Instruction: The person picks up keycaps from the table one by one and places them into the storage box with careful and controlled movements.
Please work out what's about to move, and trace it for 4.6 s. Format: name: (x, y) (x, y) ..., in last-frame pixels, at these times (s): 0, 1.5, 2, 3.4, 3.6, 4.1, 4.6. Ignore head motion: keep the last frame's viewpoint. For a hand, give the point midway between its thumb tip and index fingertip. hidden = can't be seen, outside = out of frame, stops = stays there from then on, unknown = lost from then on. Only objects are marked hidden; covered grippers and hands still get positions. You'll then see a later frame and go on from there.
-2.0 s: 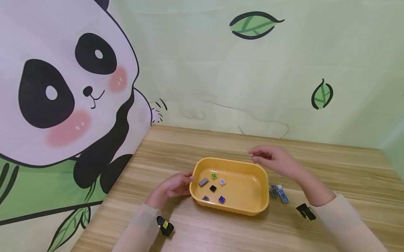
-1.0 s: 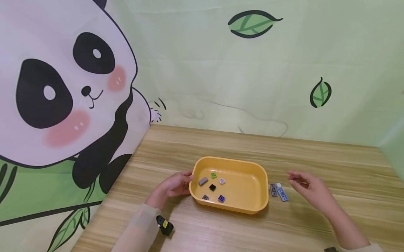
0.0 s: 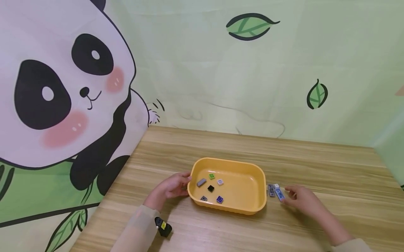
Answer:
light blue rectangular piece: (280, 194) (283, 191) (287, 185) (275, 159) (272, 157) (262, 154) (247, 153)
right hand: (275, 188) (276, 190) (279, 184) (269, 159) (266, 157) (257, 153) (244, 152)

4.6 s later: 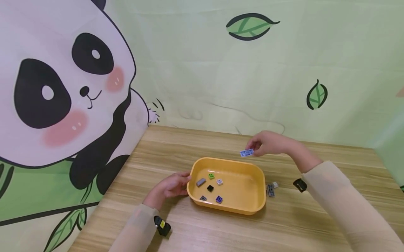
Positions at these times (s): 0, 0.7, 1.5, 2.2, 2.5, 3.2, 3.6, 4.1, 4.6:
light blue rectangular piece: (247, 153) (230, 164) (224, 178) (225, 185) stops
right hand: (244, 152) (229, 161) (225, 173) (226, 179) (225, 180) (224, 180) (225, 179) (224, 178) (224, 168)

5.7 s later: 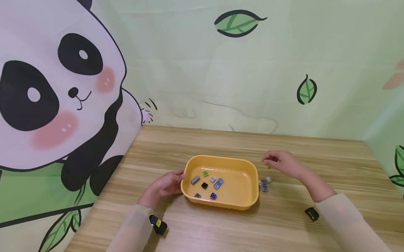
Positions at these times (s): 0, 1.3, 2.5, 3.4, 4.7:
small white keycap: (268, 180) (268, 180) (268, 179) (269, 173) (255, 150)
right hand: (255, 159) (262, 177) (261, 176) (261, 171) (248, 150)

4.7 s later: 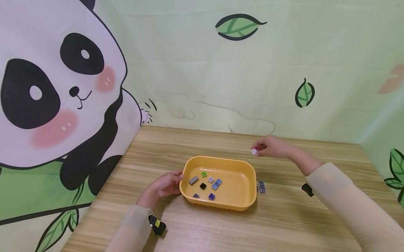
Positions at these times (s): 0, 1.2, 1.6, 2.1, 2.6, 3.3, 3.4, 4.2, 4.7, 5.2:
small white keycap: (254, 151) (231, 151) (226, 157) (223, 166) (224, 177) (223, 185) (224, 185) (215, 179) (211, 175) (210, 174)
right hand: (247, 152) (227, 150) (223, 155) (221, 164) (222, 174) (221, 182) (222, 182) (221, 173) (210, 173) (210, 173)

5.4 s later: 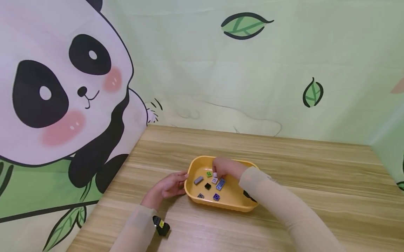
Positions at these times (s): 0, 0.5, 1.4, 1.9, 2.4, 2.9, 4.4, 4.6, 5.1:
gray-blue rectangular piece: (267, 189) (267, 189) (267, 189) (267, 189) (267, 189) (267, 189) (269, 182) (272, 180) (272, 167)
right hand: (214, 172) (215, 168) (229, 152) (245, 155) (264, 167) (265, 181) (264, 181) (265, 179) (266, 167)

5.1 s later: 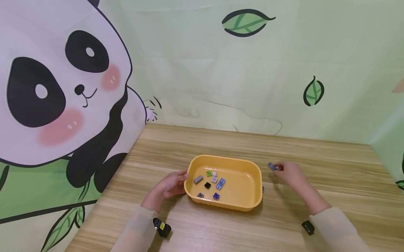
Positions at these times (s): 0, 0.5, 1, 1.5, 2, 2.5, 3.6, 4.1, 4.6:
gray-blue rectangular piece: (273, 167) (266, 154) (255, 149) (241, 145) (226, 146) (214, 151) (202, 164) (199, 168) (199, 171)
right hand: (266, 166) (259, 154) (250, 149) (237, 146) (223, 146) (213, 151) (200, 161) (199, 164) (199, 166)

